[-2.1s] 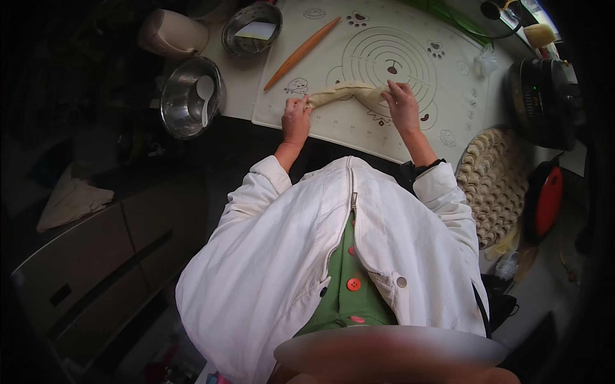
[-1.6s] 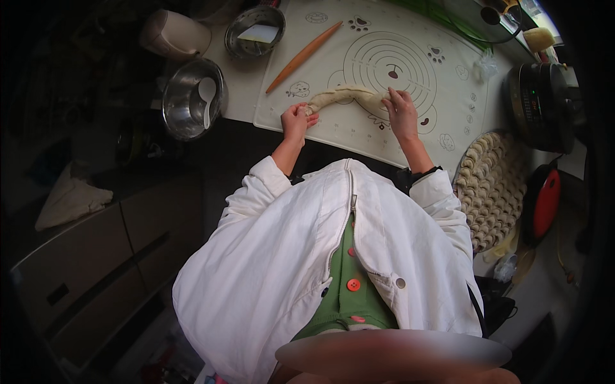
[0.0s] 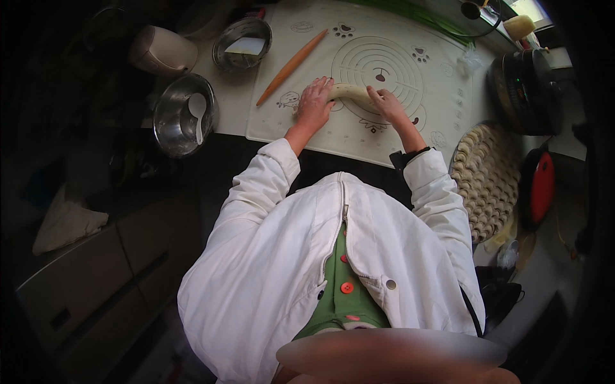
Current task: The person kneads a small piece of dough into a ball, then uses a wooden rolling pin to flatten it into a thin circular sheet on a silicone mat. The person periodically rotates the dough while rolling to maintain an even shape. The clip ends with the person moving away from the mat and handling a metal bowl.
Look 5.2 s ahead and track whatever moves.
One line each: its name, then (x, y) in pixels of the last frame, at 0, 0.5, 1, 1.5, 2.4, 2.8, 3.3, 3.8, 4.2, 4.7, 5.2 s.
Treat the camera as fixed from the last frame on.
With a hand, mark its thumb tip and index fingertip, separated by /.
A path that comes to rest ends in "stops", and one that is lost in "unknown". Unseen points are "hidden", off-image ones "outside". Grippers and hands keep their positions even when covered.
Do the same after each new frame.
pale piece of dough: (346, 91) (354, 96) (352, 97) (364, 94) (360, 98) (359, 96) (341, 90) (332, 93) (337, 98) (341, 103) (331, 105)
left hand: (333, 103)/(332, 81) (337, 102)/(344, 86) (339, 106)/(345, 88) (357, 100)/(364, 79) (349, 97)/(361, 77) (343, 96)/(357, 80) (313, 115)/(309, 94) (307, 114)/(309, 101) (299, 109)/(307, 100) (303, 114)/(308, 96) (300, 115)/(305, 104)
right hand: (367, 91)/(373, 98) (375, 87)/(371, 103) (379, 65)/(370, 88) (386, 80)/(372, 90) (368, 96)/(354, 102) (363, 94)/(357, 97) (356, 110)/(369, 76) (348, 104)/(350, 76) (357, 89)/(357, 94) (363, 87)/(363, 102) (351, 118)/(345, 87)

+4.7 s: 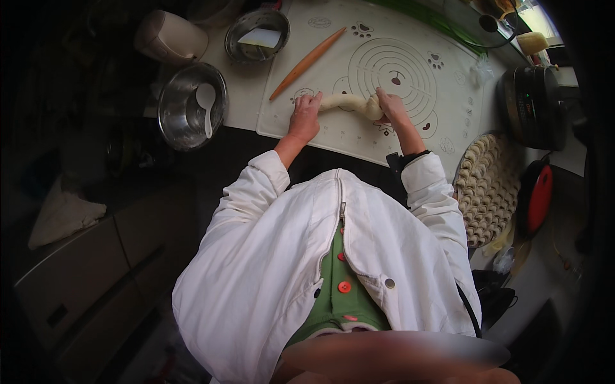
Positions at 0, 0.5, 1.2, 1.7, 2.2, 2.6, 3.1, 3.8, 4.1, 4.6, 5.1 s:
pale piece of dough: (354, 103) (344, 104) (349, 114) (346, 130) (353, 110) (346, 103) (343, 108) (349, 121) (355, 124) (362, 115) (370, 123)
left hand: (315, 111)/(321, 93) (312, 111)/(318, 101) (313, 99)/(320, 91) (323, 90)/(333, 70) (327, 100)/(337, 95) (314, 73)/(311, 61) (322, 82)/(333, 74) (330, 93)/(330, 83) (340, 94)/(340, 82) (350, 85)/(346, 75) (362, 92)/(357, 81)
right hand: (376, 88)/(375, 103) (363, 118)/(360, 87) (367, 130)/(361, 115) (366, 139)/(360, 115) (376, 108)/(369, 98) (359, 110)/(357, 96) (362, 106)/(352, 98) (371, 116)/(366, 124) (369, 116)/(371, 130) (386, 100)/(379, 101) (384, 106)/(376, 112)

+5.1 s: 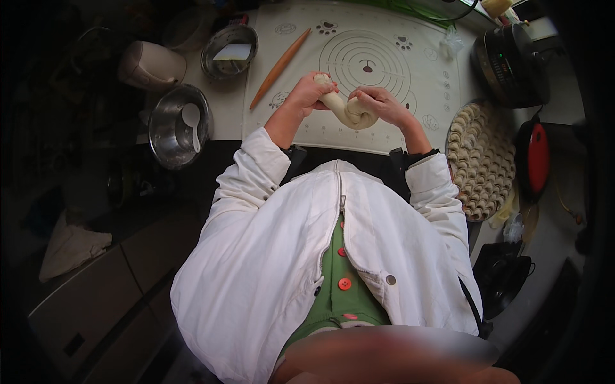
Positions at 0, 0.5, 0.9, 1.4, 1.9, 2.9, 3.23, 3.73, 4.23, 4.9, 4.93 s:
pale piece of dough: (348, 114) (341, 111) (339, 112) (347, 102) (338, 106) (358, 101) (361, 97) (357, 100) (347, 105) hidden hidden
left hand: (334, 85)/(329, 77) (336, 85)/(332, 82) (322, 90)/(335, 89) (334, 88)/(344, 80) (332, 84)/(340, 86) (360, 99)/(357, 89) (356, 108)/(350, 95) (355, 104)/(352, 94) (334, 92)/(331, 82) (359, 108)/(350, 82) (359, 106)/(350, 81)
right hand: (357, 94)/(352, 102) (330, 64)/(344, 76) (377, 48)/(343, 54) (359, 89)/(355, 81) (338, 108)/(337, 88) (360, 80)/(354, 81) (361, 100)/(356, 89) (359, 90)/(354, 90) (345, 90)/(356, 71) (338, 100)/(344, 75) (338, 100)/(344, 75)

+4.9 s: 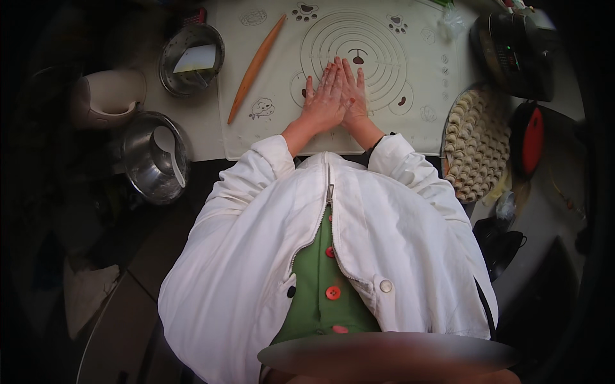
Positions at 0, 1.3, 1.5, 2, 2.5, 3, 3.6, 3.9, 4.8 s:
tapered wooden rolling pin: (256, 66) (262, 59) (260, 61) (277, 76) (328, 106) (328, 80) (325, 101) (320, 75) (328, 78)
left hand: (349, 101)/(337, 71) (255, 86)/(245, 73) (255, 94)/(246, 81) (266, 111)/(259, 95) (308, 115)/(304, 91) (306, 62)/(290, 41) (303, 100)/(287, 77) (286, 54)/(262, 40) (300, 61)/(280, 43)
right hand: (324, 93)/(330, 64) (345, 93)/(352, 70) (344, 104)/(352, 79) (336, 91)/(340, 80) (351, 85)/(362, 63) (346, 47)/(366, 32) (340, 87)/(354, 57) (337, 35)/(353, 18) (352, 48)/(364, 32)

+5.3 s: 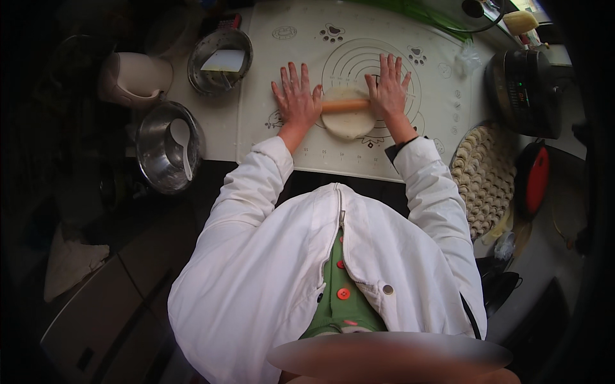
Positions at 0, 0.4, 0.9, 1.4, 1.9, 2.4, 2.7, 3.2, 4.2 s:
pale piece of dough: (348, 114) (348, 114) (346, 113) (354, 92) (351, 116) stops
tapered wooden rolling pin: (342, 106) (342, 122) (338, 145) (333, 160) (348, 124) (350, 93) (348, 110) (336, 92) (343, 110)
left hand: (318, 90)/(303, 68) (325, 121)/(319, 99) (319, 153)/(322, 139) (313, 164)/(318, 151) (327, 133)/(332, 114) (334, 70)/(322, 47) (329, 100)/(316, 76) (312, 80)/(293, 59) (325, 106)/(309, 83)
right hand: (367, 77)/(384, 57) (368, 104)/(379, 82) (347, 104)/(350, 89) (363, 108)/(365, 96) (375, 118)/(387, 102) (376, 66)/(396, 53) (369, 97)/(389, 78) (357, 75)/(369, 51) (363, 99)/(381, 73)

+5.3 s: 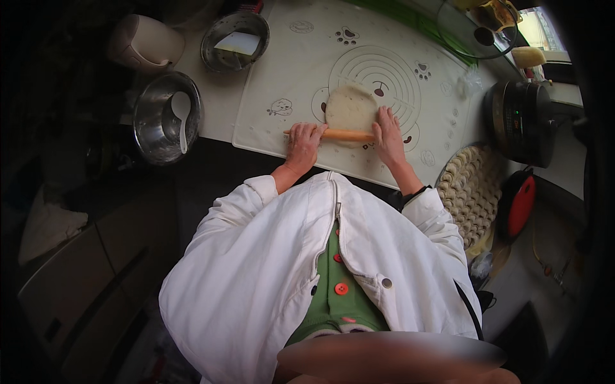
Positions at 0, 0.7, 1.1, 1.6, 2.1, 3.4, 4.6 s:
pale piece of dough: (351, 112) (358, 125) (380, 125) stops
tapered wooden rolling pin: (344, 135) (333, 161) (362, 147) (375, 120) (364, 134) (386, 106) (360, 125)
left hand: (320, 140)/(326, 123) (306, 152)/(318, 145) (334, 134)/(349, 127) (361, 100)/(362, 73) (344, 129)/(342, 100) (393, 74)/(390, 51) (343, 112)/(359, 95)
right hand: (367, 127)/(380, 106) (367, 123)/(371, 116) (409, 128)/(412, 124) (404, 115)/(427, 111) (383, 138)/(406, 121) (421, 103)/(440, 101) (350, 148)/(385, 143)

